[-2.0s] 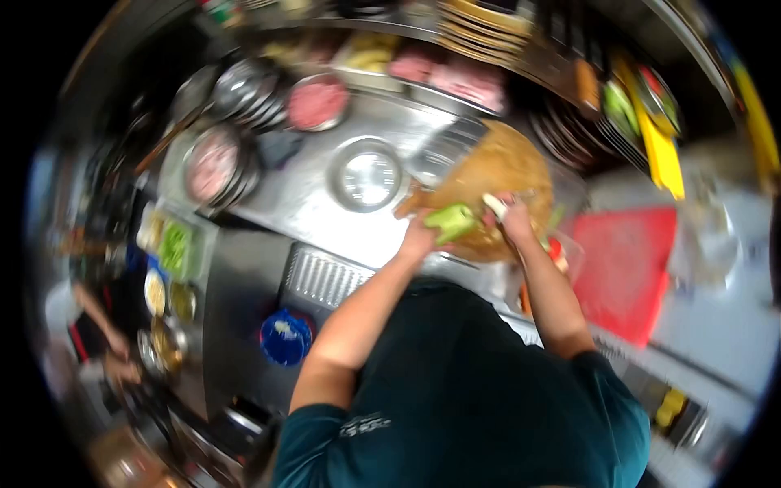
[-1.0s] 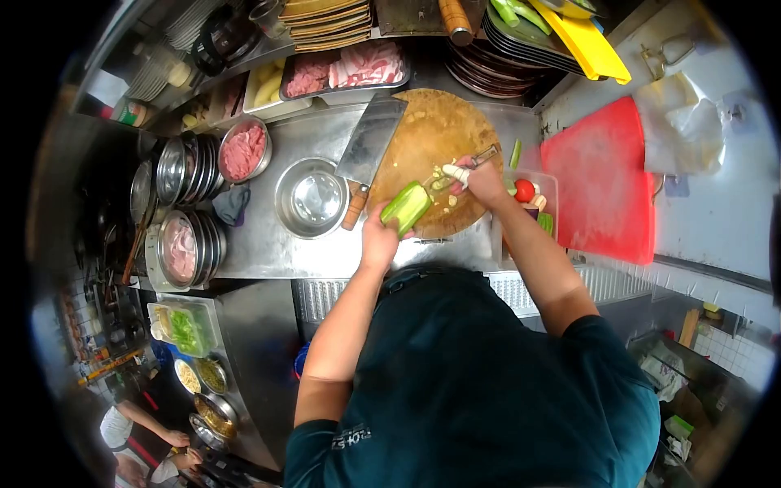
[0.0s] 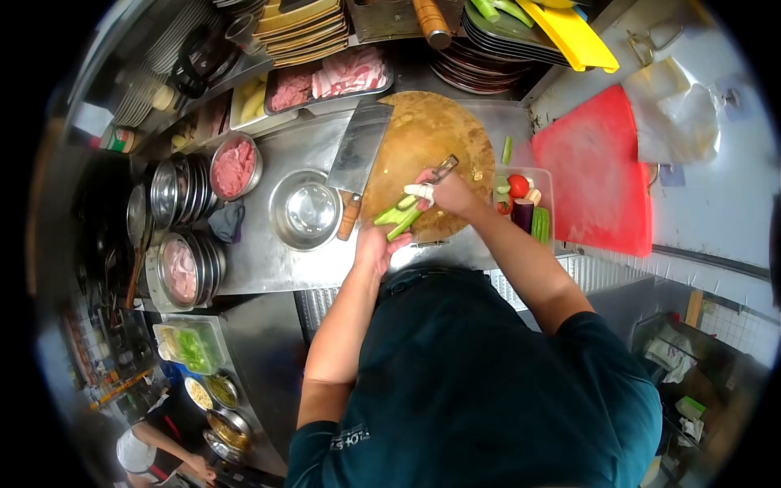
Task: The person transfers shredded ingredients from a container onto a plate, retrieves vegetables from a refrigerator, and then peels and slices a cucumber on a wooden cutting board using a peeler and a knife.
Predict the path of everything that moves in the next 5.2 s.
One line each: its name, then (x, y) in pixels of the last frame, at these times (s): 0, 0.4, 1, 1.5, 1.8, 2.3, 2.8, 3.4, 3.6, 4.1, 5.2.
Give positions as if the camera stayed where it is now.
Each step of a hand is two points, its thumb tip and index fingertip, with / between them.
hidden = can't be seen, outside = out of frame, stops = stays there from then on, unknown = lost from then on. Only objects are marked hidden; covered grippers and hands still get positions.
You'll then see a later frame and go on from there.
large peeled cucumber piece: (400, 216) (400, 211) (402, 206) (396, 208) (393, 198) (401, 196) (394, 193) (381, 187) (378, 189) (362, 192) (386, 164)
metal peeler: (436, 174) (458, 170) (449, 178) (459, 163) (464, 170) (569, 198) (518, 184) (454, 170) (434, 167) (418, 172) (563, 137)
left hand: (395, 224)/(397, 217) (391, 221)/(390, 210) (393, 221)/(392, 206) (389, 223)/(387, 211) (379, 216)/(379, 196) (384, 224)/(395, 199) (379, 220)/(379, 193) (373, 201)/(373, 188) (371, 202)/(370, 190) (357, 204)/(355, 191) (558, 165)/(560, 138)
right hand: (412, 185)/(416, 187) (437, 172)/(439, 176) (427, 185)/(426, 188) (442, 164)/(445, 166) (448, 171)/(451, 169) (598, 182)/(616, 152) (684, 150)/(691, 117) (671, 164)/(678, 125) (605, 184)/(607, 152) (427, 157)/(435, 142) (553, 204)/(582, 173)

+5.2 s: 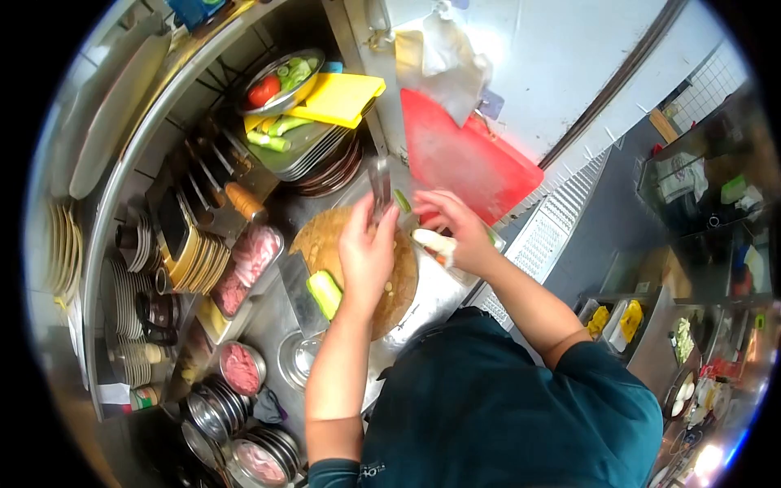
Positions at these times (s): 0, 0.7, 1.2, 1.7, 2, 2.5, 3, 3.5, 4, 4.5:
large peeled cucumber piece: (326, 294) (326, 294) (326, 294) (326, 294) (326, 294) (326, 294) (328, 287) (330, 280) (348, 274) (349, 268)
metal peeler: (381, 189) (440, 49) stops
cleaver with wooden handle: (303, 296) (303, 296) (303, 296) (303, 296) (303, 296) (295, 305) (310, 340) (312, 322) (337, 313) (337, 307)
empty steel bowl: (299, 360) (299, 360) (299, 360) (295, 381) (293, 386) stops
left hand: (394, 212)/(381, 192) (455, 129)/(422, 97) (333, 392)/(319, 400) (313, 402)/(318, 401) (321, 370)/(299, 373) (331, 349)/(309, 336) (349, 382)/(334, 377) (350, 374)/(327, 363) (358, 373)/(340, 355) (354, 369)/(339, 348)
right hand: (418, 238)/(418, 195) (494, 254)/(493, 230) (443, 261)/(434, 246) (419, 258)/(413, 244) (409, 205)/(410, 196) (345, 274)/(329, 261) (336, 275)/(323, 262) (341, 275)/(324, 254) (349, 263)/(348, 258) (348, 255)/(343, 255)

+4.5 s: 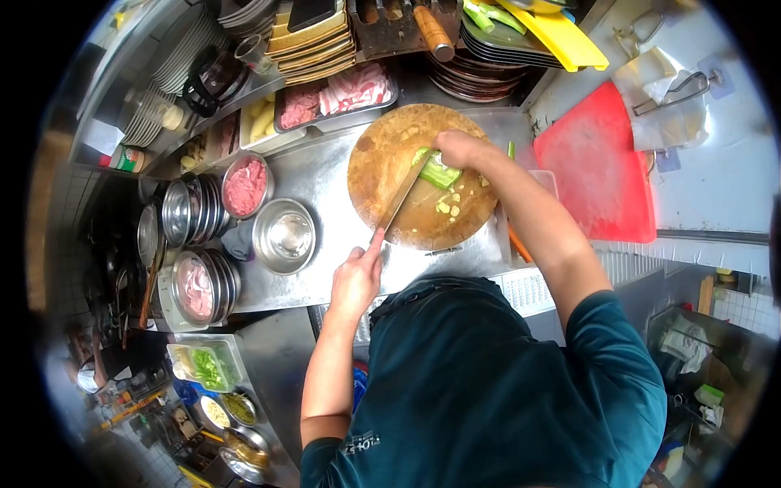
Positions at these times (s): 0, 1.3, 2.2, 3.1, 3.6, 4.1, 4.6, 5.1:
large peeled cucumber piece: (437, 170) (456, 137) stops
cleaver with wooden handle: (403, 194) (412, 206) (418, 207) (289, 442) outside (277, 380) (392, 198) (377, 194)
pale cucumber scraps: (448, 204) (448, 204) hidden (296, 480) hidden hidden hidden hidden
left hand: (377, 262)/(381, 231) (392, 273)/(386, 253) (426, 263)/(426, 262) (343, 457)/(328, 454) outside (318, 409)/(303, 405) (410, 260)/(392, 242) (388, 257)/(371, 226)
right hand: (447, 158)/(440, 155) (473, 191)/(478, 171) (443, 203)/(437, 169) (303, 468)/(273, 451) (300, 452)/(280, 439) (407, 282)/(407, 250) (505, 141)/(509, 133) (468, 144)/(464, 121)

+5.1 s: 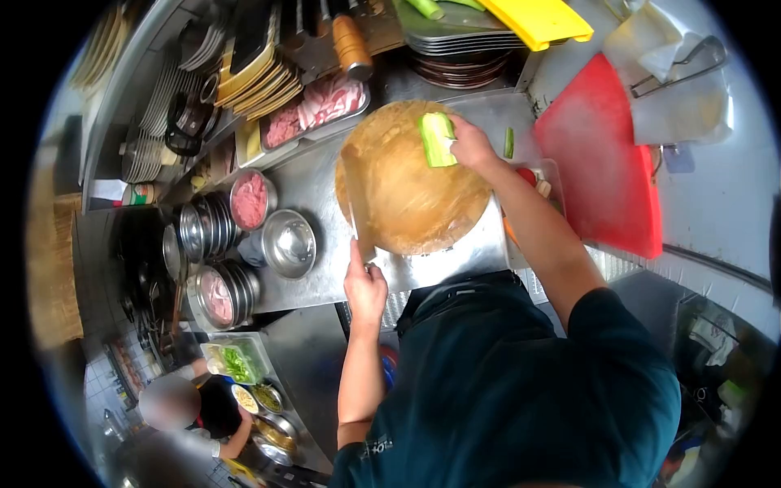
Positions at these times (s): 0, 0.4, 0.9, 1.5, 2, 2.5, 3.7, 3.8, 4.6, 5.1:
large peeled cucumber piece: (438, 139) (429, 197) (415, 201) stops
cleaver with wooden handle: (359, 205) (325, 199) (367, 200) (405, 202) (417, 177) (413, 196) (423, 196) (428, 189) (430, 175) (425, 184)
left hand: (371, 268)/(351, 240) (342, 253)/(332, 236) (348, 277)/(351, 233) (371, 272)/(388, 231) (375, 252)/(393, 211) (370, 267)/(389, 226) (385, 260)/(405, 222) (388, 251)/(409, 214) (384, 248)/(404, 206) (382, 261)/(400, 216)
right hand: (452, 141)/(446, 115) (437, 200)/(449, 170) (432, 221)/(424, 203) (432, 217)/(420, 208) (428, 210)/(421, 205) (429, 210)/(420, 204) (429, 212)/(420, 205) (430, 213)/(422, 206) stops

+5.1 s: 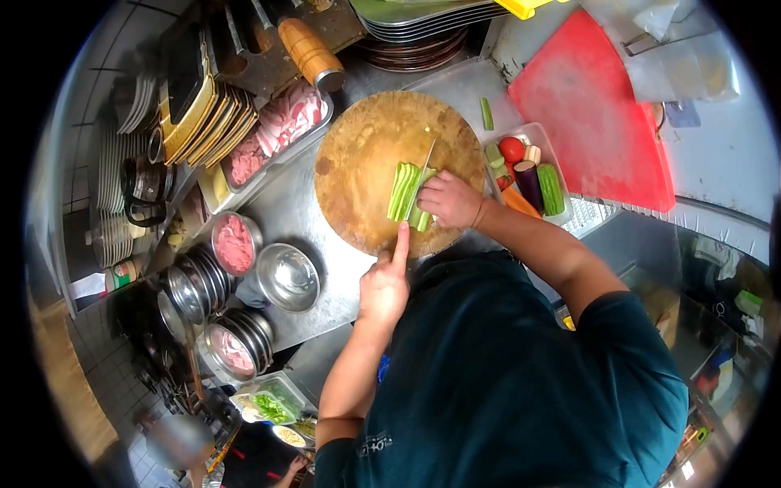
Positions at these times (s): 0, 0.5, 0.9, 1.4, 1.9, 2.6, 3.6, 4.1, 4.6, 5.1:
cleaver with wooden handle: (419, 183) (424, 184) (423, 182) (432, 183) (420, 174) (422, 185) (435, 188) stops
left hand: (395, 275)/(402, 224) (398, 277)/(405, 227) (398, 272)/(406, 224) (402, 274)/(413, 226) (399, 266)/(403, 216) (403, 277)/(407, 227) (404, 275)/(418, 228) (405, 278)/(413, 231) (408, 273)/(413, 223) (411, 277)/(418, 228)
right hand: (432, 213)/(426, 207) (435, 213)/(431, 209) (434, 214)/(428, 209) (444, 218)/(433, 212) (443, 217)/(431, 209) (443, 218)/(433, 212) (446, 219)/(436, 211) stops

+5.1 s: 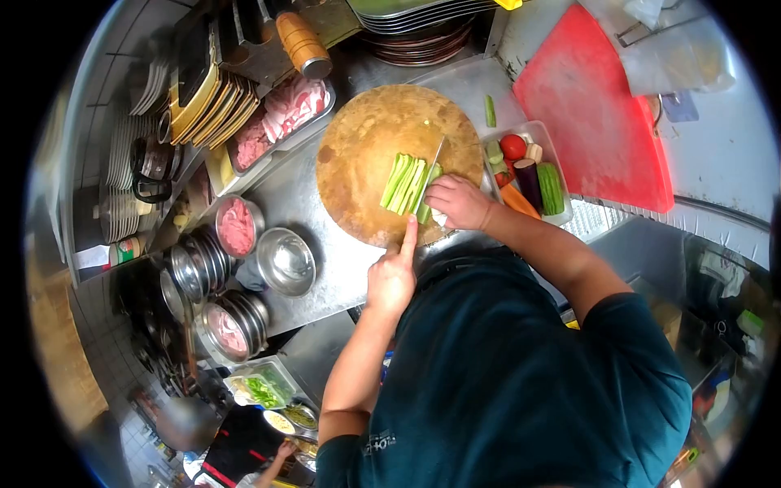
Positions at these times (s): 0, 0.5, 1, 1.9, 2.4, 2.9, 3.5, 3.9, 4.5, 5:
large peeled cucumber piece: (409, 187) (409, 187) (409, 187) (406, 185) (383, 186) stops
cleaver with wooden handle: (428, 177) (429, 184) (424, 170) (431, 176) (414, 178) (415, 175) (391, 186) (390, 185) (388, 185) (395, 186)
short green cucumber offcut: (489, 111) (489, 111) (489, 111) (489, 111) (489, 111) (487, 102) (415, 177) (406, 190) (404, 203) (410, 200)
long thin cucumber strip: hidden hidden hidden hidden (427, 204) (427, 204) (427, 204) (425, 220) (457, 160) (457, 160)
left hand: (401, 266)/(410, 218) (400, 272)/(408, 225) (400, 256)/(406, 207) (403, 263)/(412, 216) (395, 249)/(392, 211) (397, 258)/(401, 212) (387, 254)/(375, 219) (388, 256)/(378, 219) (385, 260)/(375, 218) (385, 266)/(382, 224)
right hand: (444, 216)/(431, 203) (444, 215)/(433, 205) (445, 216)/(434, 207) (445, 216)/(433, 205) (455, 181)/(445, 163) (490, 112)/(494, 100) (419, 196)/(417, 162) (442, 210)/(425, 207) (420, 203)/(405, 198) (428, 218)/(415, 210)

